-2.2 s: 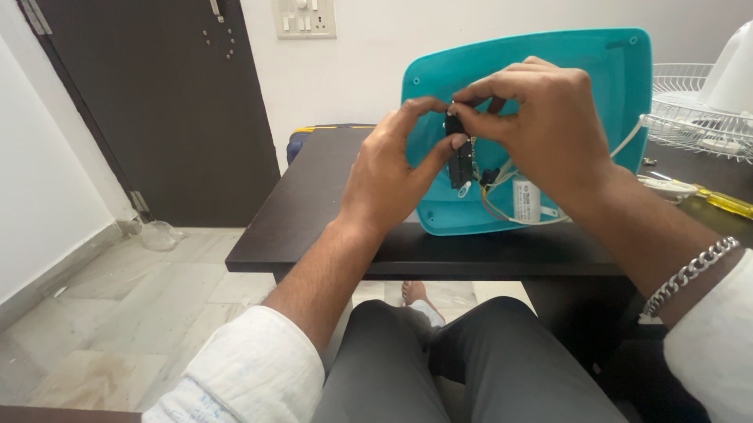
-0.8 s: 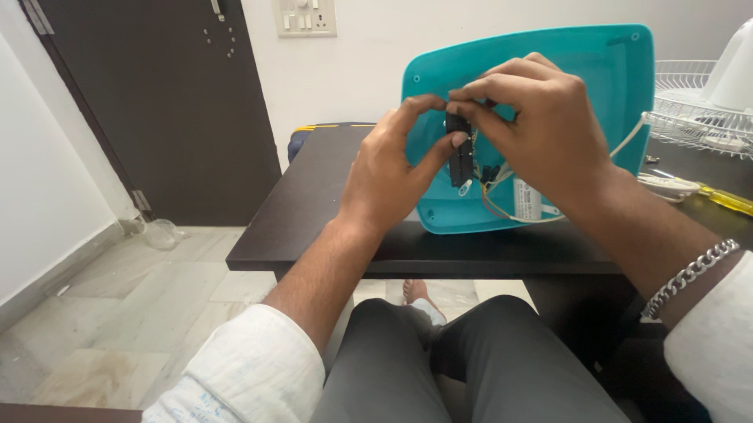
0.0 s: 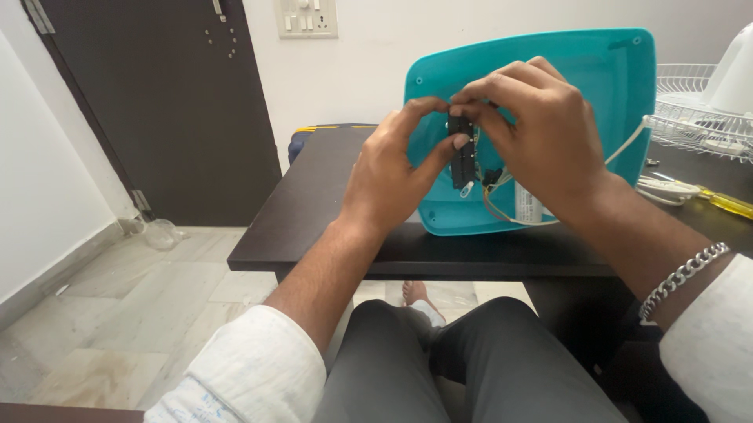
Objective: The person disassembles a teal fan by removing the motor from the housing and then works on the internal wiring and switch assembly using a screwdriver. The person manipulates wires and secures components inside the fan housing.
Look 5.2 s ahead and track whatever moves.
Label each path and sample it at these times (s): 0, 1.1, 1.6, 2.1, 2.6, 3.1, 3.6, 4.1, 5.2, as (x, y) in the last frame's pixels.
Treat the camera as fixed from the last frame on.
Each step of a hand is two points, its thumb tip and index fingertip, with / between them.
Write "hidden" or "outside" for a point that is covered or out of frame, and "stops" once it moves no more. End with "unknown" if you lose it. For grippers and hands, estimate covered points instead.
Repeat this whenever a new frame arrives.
right hand: (464, 108)/(466, 99) (455, 105)/(473, 101) (461, 104)/(470, 101) (460, 112)/(472, 100) (458, 115)/(465, 93) (459, 113)/(472, 88) (458, 116)/(469, 96) (456, 117)/(462, 98) (670, 89)/(675, 87)

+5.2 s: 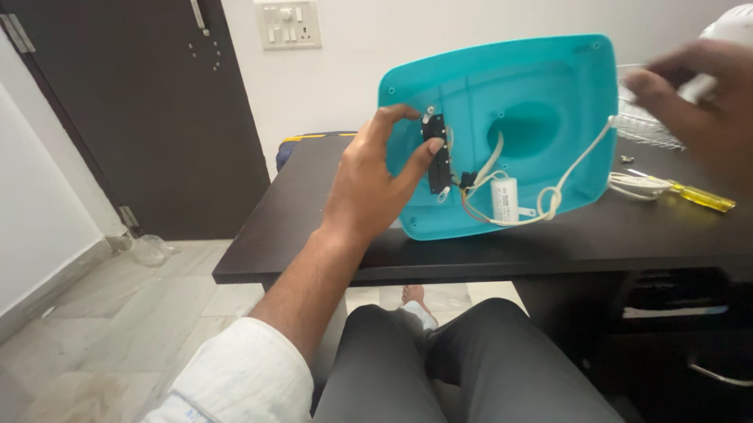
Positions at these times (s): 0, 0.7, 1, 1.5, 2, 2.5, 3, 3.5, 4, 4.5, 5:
yellow screwdriver: (689, 193) (689, 190) (706, 142) (638, 66) (473, 131) (493, 130) (471, 107) (444, 101) (430, 108) stops
left hand: (437, 145)/(413, 114) (439, 152)/(418, 101) (441, 153)/(424, 98) (443, 152)/(425, 96) (441, 151)/(421, 97) (441, 152)/(423, 99) (439, 152)/(425, 99) (438, 151)/(425, 102) (439, 150)/(425, 104) (439, 153)/(424, 98) (440, 153)/(419, 98)
right hand: (638, 91)/(643, 88) (701, 202)/(704, 179) (729, 159)/(723, 143) (682, 70)/(654, 65) (458, 136)/(469, 112) (462, 125)/(482, 112) (449, 121)/(457, 95) (426, 123)/(435, 67) (435, 124)/(424, 106) (442, 114)/(433, 98) (440, 123)/(425, 106)

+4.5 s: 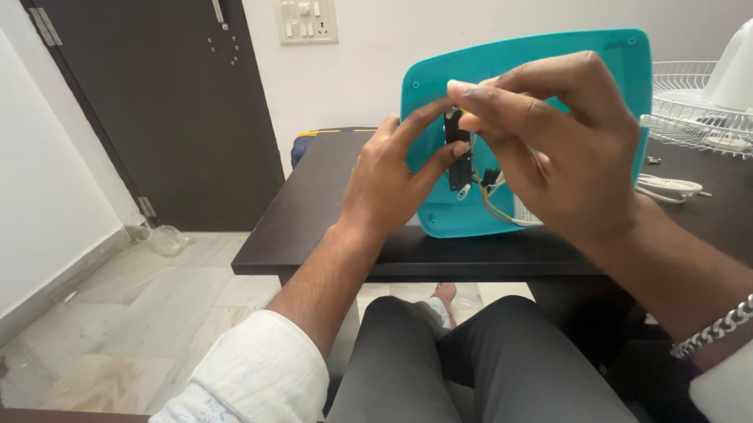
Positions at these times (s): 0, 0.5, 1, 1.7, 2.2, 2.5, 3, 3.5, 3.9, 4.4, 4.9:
yellow screwdriver: (471, 106) (471, 105) (487, 93) (503, 92) (477, 105) (479, 98) (474, 122) (469, 105) (464, 109) (487, 92) (473, 111)
right hand: (472, 110)/(464, 94) (469, 120)/(456, 102) (477, 110)/(472, 59) (511, 100)/(529, 30) (464, 121)/(465, 102) (471, 113)/(469, 74) (449, 134)/(458, 108) (470, 119)/(459, 82) (455, 133)/(448, 111) (484, 104)/(477, 58) (448, 129)/(452, 97)

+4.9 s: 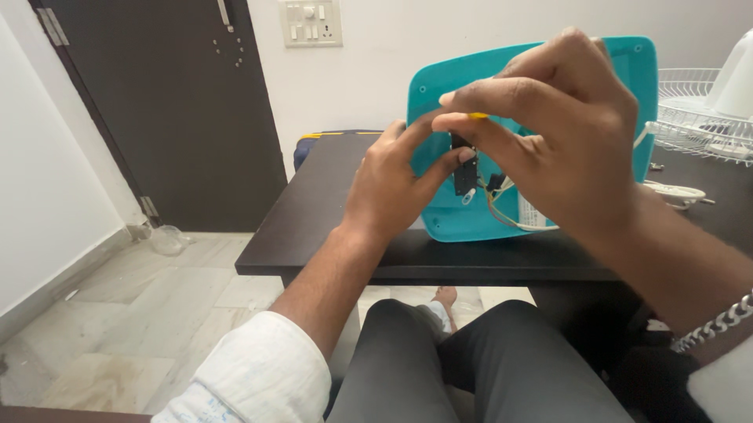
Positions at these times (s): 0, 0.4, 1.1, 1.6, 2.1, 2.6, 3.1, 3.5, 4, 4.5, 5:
yellow screwdriver: (476, 114) (478, 105) (507, 126) (535, 167) (561, 142) (525, 128) (510, 138) (513, 136) (509, 131) (507, 125) (507, 125)
right hand: (452, 132)/(456, 100) (487, 114)/(469, 74) (483, 144)/(501, 104) (503, 154)/(535, 136) (522, 141)/(547, 117) (487, 136)/(498, 112) (488, 158)/(479, 131) (489, 160)/(480, 132) (484, 153)/(478, 126) stops

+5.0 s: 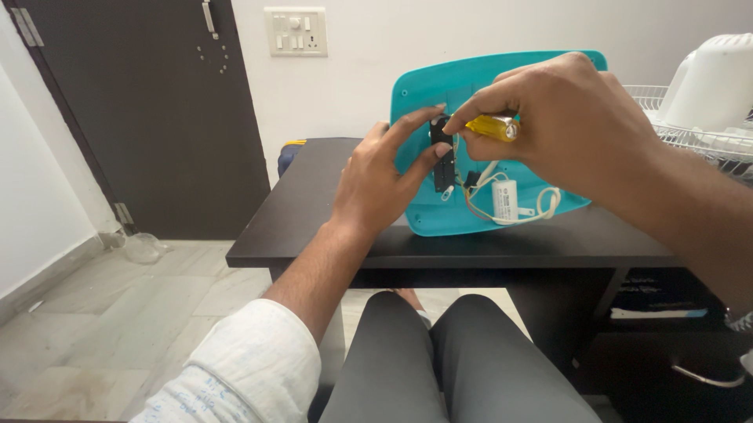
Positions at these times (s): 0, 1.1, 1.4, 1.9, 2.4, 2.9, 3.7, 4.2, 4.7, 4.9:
teal plastic fan base: (500, 141) (500, 140) (499, 141) (500, 141) (495, 137) (478, 132) stops
yellow screwdriver: (487, 126) (494, 107) (496, 109) (494, 107) (478, 108) (427, 97) (327, 81) (356, 102) (358, 104) (364, 109)
left hand: (446, 149)/(437, 108) (441, 146)/(436, 102) (440, 147)/(434, 104) (441, 146)/(426, 99) (457, 141)/(444, 98) (439, 119)/(421, 91) (319, 62)/(324, 57) (372, 95)/(349, 96) (376, 95)/(355, 94) (382, 99)/(361, 95)
right hand: (468, 152)/(463, 124) (469, 134)/(481, 99) (472, 137)/(488, 102) (467, 135)/(483, 99) (453, 139)/(471, 98) (466, 68)/(492, 36) (536, 45)/(539, 34) (542, 53)/(545, 36) (543, 59)/(549, 41) (538, 67)/(546, 43)

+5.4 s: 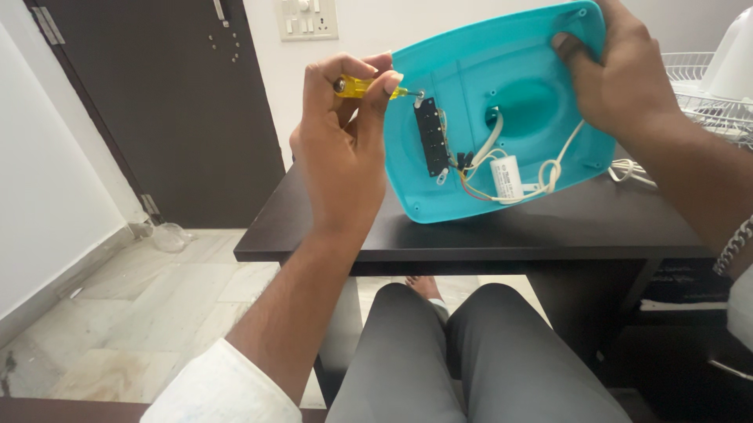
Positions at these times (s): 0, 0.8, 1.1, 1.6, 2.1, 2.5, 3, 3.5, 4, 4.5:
yellow screwdriver: (372, 89) (413, 79) (419, 83) (421, 85) (411, 77) (414, 76) (424, 78) (415, 67) (407, 75) (422, 79)
left hand: (390, 80)/(370, 74) (448, 80)/(422, 51) (449, 84)/(426, 59) (445, 86)/(424, 54) (417, 83)/(420, 39) (443, 80)/(421, 26) (434, 83)/(433, 55) (436, 72)/(420, 28) (428, 79)/(412, 27) (428, 85)/(427, 33)
right hand: (559, 39)/(568, 9) (557, 32)/(567, 18) (558, 30)/(564, 18) (560, 36)/(565, 23) (573, 38)/(575, 27) (574, 43)/(578, 31) (569, 47)/(573, 35) (569, 47)/(578, 30) (576, 47)/(584, 31) (576, 48)/(585, 31)

